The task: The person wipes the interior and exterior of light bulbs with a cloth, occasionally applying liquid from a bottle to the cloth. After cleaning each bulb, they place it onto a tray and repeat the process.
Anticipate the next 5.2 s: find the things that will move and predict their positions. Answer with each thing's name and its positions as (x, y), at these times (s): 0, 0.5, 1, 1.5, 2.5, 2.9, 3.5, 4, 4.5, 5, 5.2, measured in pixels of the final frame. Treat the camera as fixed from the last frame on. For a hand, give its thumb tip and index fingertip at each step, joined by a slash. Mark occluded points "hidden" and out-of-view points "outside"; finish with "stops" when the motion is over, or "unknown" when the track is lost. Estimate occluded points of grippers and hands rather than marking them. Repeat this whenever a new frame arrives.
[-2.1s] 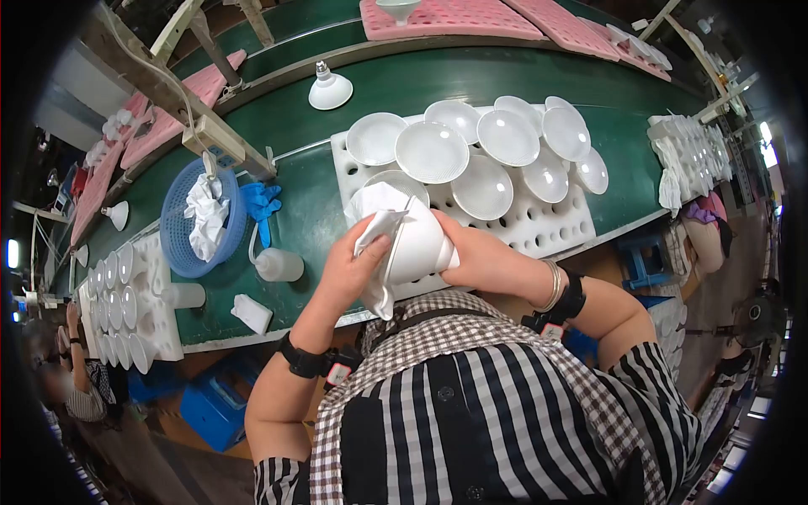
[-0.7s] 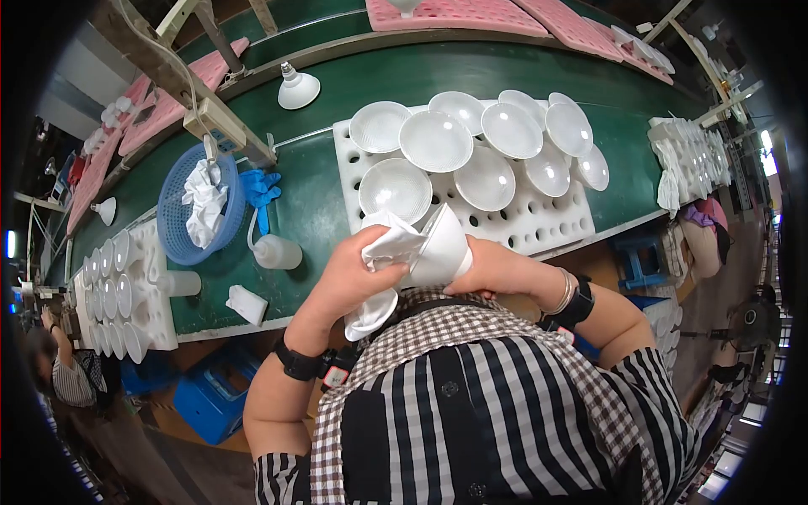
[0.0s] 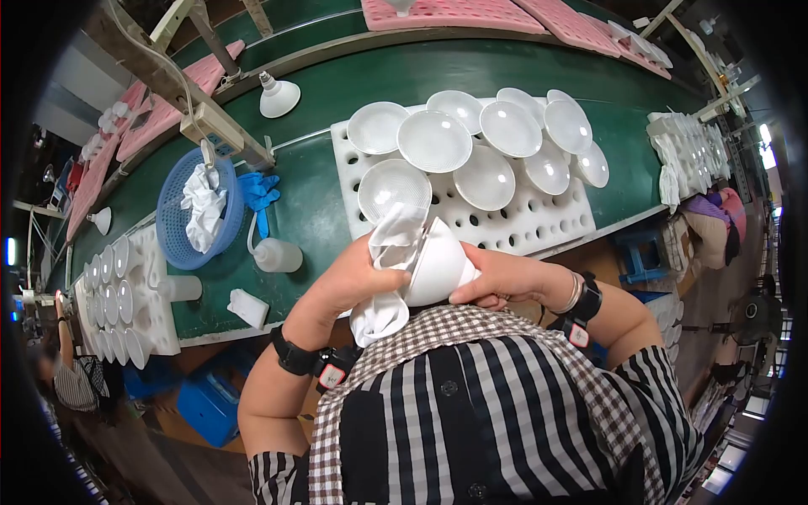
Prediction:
white reflector light bulb: (438, 264) (438, 271) (434, 271) (439, 269) (438, 269) (436, 274) (436, 271) (431, 274) (425, 277) (441, 237) (434, 239)
white wiping cloth: (388, 271) (389, 262) (386, 265) (387, 274) (391, 272) (391, 262) (393, 254) (431, 181) (347, 216) (305, 189) (305, 189)
left hand: (407, 275)/(423, 227) (408, 262)/(424, 215) (407, 269)/(425, 215) (411, 294)/(421, 218) (406, 281)/(411, 213) (407, 267)/(413, 200) (413, 248)/(414, 190) (437, 271)/(460, 249) (331, 176)/(327, 150) (230, 293)/(220, 291) (258, 298)/(231, 302)
right hand: (456, 299)/(435, 252) (458, 309)/(435, 222) (457, 305)/(434, 217) (458, 296)/(432, 211) (456, 305)/(432, 218) (455, 306)/(434, 227) (456, 300)/(434, 222) (451, 301)/(431, 272) (459, 294)/(419, 219) (455, 276)/(440, 211) (450, 269)/(433, 212)

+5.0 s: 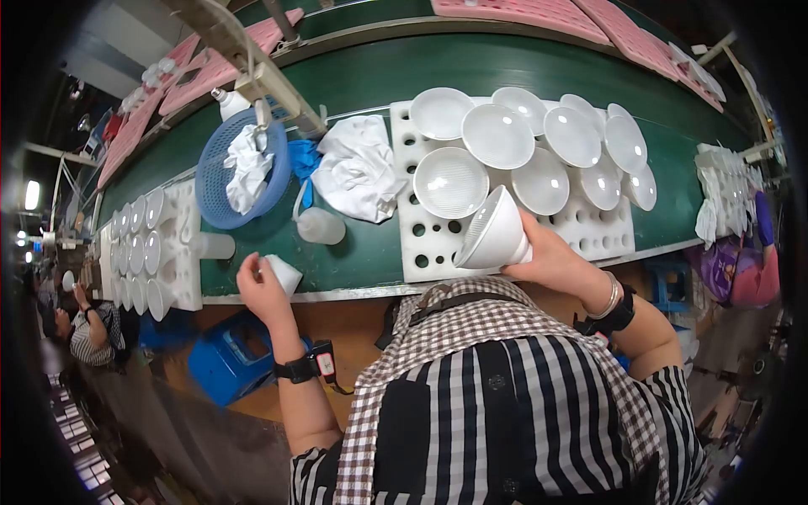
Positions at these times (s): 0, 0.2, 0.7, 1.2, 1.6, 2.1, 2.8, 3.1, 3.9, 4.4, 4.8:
white reflector light bulb: (496, 234) (489, 234) (479, 231) (485, 248) (498, 221) (507, 206) (510, 221) (503, 202) (491, 234) (503, 216) (501, 217)
white sponge pad: (284, 274) (277, 271) (337, 264) (492, 211) (481, 211) (495, 188) (453, 153) (479, 168) (525, 181) (523, 185) (518, 187)
left hand: (267, 257)/(256, 255) (293, 266)/(265, 266) (337, 286)/(327, 252) (467, 219)/(481, 195) (462, 214)/(467, 196) (461, 205)/(460, 173) (422, 180)/(419, 156) (445, 190)/(434, 158) (471, 200)/(478, 182) (485, 213)/(502, 191) (471, 211)/(471, 184)
right hand: (504, 275)/(498, 207) (500, 267)/(490, 207) (505, 254)/(490, 190) (516, 251)/(490, 196) (514, 246)/(513, 179) (517, 255)/(509, 200) (515, 254)/(513, 195) (513, 235)/(514, 191) (514, 269)/(490, 240) (515, 256)/(516, 187) (519, 263)/(515, 197)

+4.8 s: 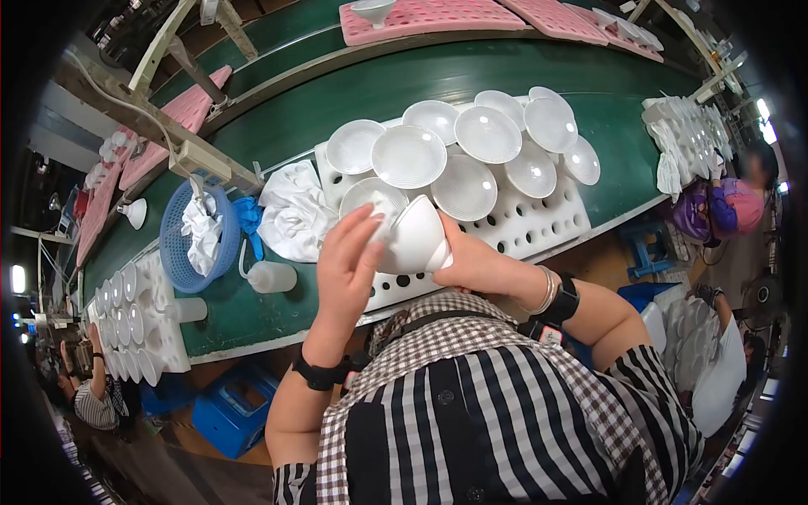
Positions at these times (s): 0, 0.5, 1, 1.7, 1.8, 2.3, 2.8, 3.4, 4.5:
white reflector light bulb: (415, 237) (429, 197) (384, 198) (469, 199) (460, 200) (502, 196) (613, 257) (613, 298) (419, 212)
white sponge pad: (381, 217) (357, 236) (349, 226) (410, 229) (411, 234) (383, 228) (362, 215) (369, 194) (354, 251)
left hand: (375, 242)/(371, 215) (325, 223)/(362, 210) (355, 216)/(384, 216) (356, 218)/(381, 209) (386, 219)/(405, 209) (364, 218)/(389, 214) (349, 212)/(361, 201) (358, 184)/(367, 180) (327, 247)/(336, 239)
right hand: (440, 278)/(430, 213) (415, 242)/(411, 227) (375, 250)/(369, 229) (447, 237)/(447, 226) (439, 242)/(438, 230) (480, 237)/(474, 222) (587, 270)/(592, 263) (594, 309)/(600, 304) (393, 261)/(395, 245)

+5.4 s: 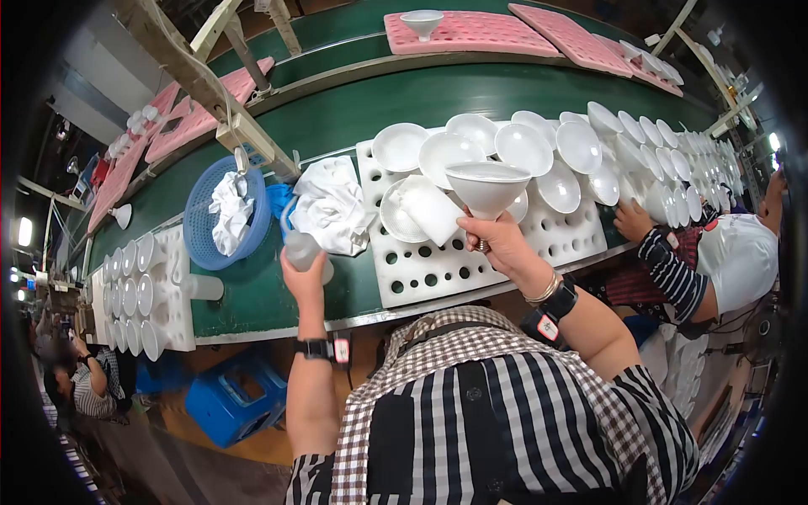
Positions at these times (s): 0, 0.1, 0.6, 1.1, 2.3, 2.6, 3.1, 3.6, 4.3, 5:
white reflector light bulb: (486, 188) (486, 186) (474, 185) (479, 187) (466, 204) (479, 210) (476, 209) (478, 225) stops
white sponge pad: (431, 211) (431, 209) (420, 208) (424, 207) (441, 221) (374, 202) (458, 202) (462, 213) (400, 207) (439, 196)
translucent squeeze bottle: (304, 254) (325, 255) (360, 252) (311, 260) (300, 270) stops
left hand: (319, 252)/(286, 243) (340, 256)/(305, 238) (380, 267)/(352, 236) (328, 266)/(299, 244) (436, 232)/(426, 186) (382, 216)/(380, 197) (452, 228)/(465, 195) (450, 232)/(457, 199) (406, 216)/(395, 193) (434, 209)/(436, 211)
right hand: (462, 220)/(464, 211) (461, 219)/(462, 212) (448, 219)/(450, 209) (455, 219)/(455, 208) (437, 245)/(430, 223) (450, 262)/(449, 254) (452, 260)/(456, 259) (458, 277)/(459, 272) (470, 275)/(470, 268) (484, 254)/(477, 226)

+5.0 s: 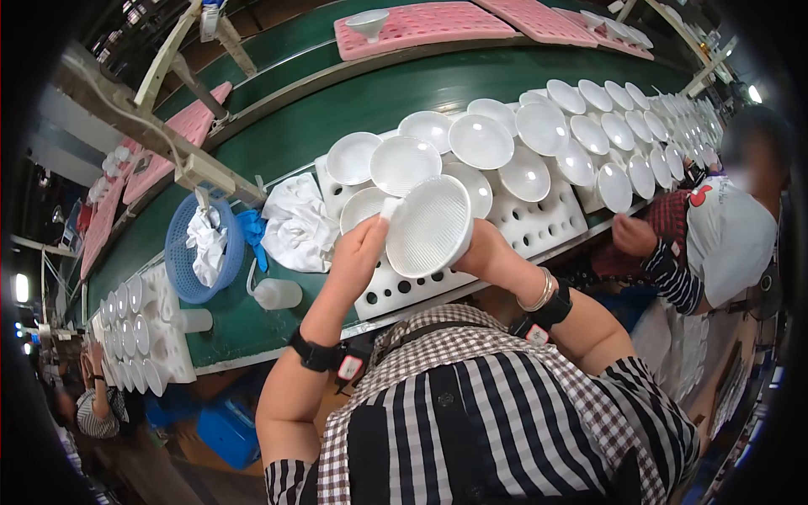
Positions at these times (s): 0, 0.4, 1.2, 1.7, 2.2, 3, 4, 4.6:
white reflector light bulb: (429, 227) (447, 210) (500, 224) (530, 212) (576, 200) (550, 208) (513, 169) (515, 183)
white sponge pad: (389, 208) (364, 229) hidden hidden hidden (539, 155) (484, 115) hidden
left hand: (384, 223)/(390, 222) (360, 224)/(365, 215) (487, 250)/(500, 219) (509, 192)/(502, 177) (505, 158)/(490, 151) (531, 162)/(538, 145) (489, 134)/(486, 113) (486, 150)/(505, 131)
right hand: (443, 262)/(433, 233) (468, 243)/(476, 199) (508, 245)/(516, 237) (557, 227)/(563, 193) (608, 204)/(571, 181) (587, 181)/(543, 180) (558, 155)/(509, 148) (552, 155)/(505, 159)

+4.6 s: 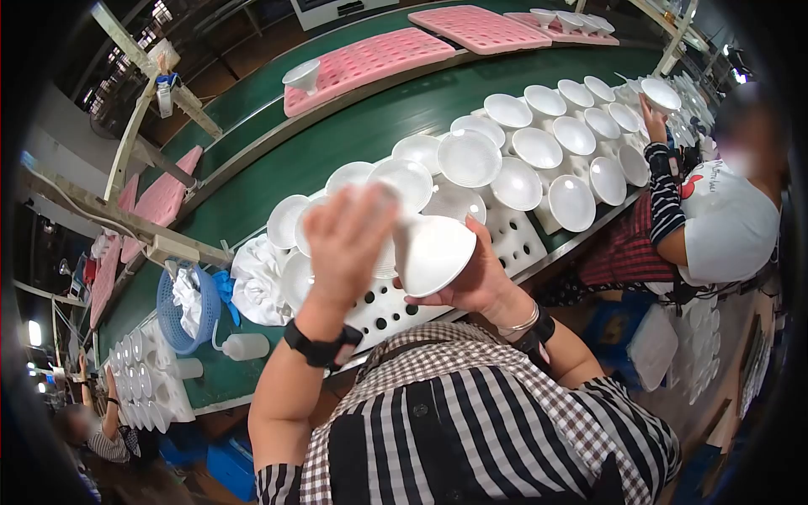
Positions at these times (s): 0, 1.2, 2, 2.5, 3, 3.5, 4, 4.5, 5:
white reflector light bulb: (432, 252) (439, 215) (358, 128) (277, 165) (278, 174) stops
white sponge pad: hidden (337, 203) (285, 171) (239, 171) (241, 189) (248, 237) (310, 258) (432, 219) (416, 210)
white reflector light bulb: (385, 252) (385, 252) (385, 252) (385, 252) (385, 252) (374, 248) (378, 248) (446, 248) (445, 261)
left hand: (376, 230)/(393, 206) (328, 202)/(332, 187) (283, 156)/(292, 152) (250, 167)/(249, 166) (252, 179)/(251, 184) (265, 247)/(241, 223) (318, 275)/(307, 249) (422, 248)/(428, 219) (407, 222)/(408, 206)
right hand: (473, 214)/(413, 227) (444, 275)/(478, 167) (448, 239)/(447, 217) (452, 281)/(446, 267) (409, 286)/(410, 255) (361, 247)/(346, 228) (388, 269)/(387, 241) (446, 264)/(450, 236) (444, 265)/(443, 239)

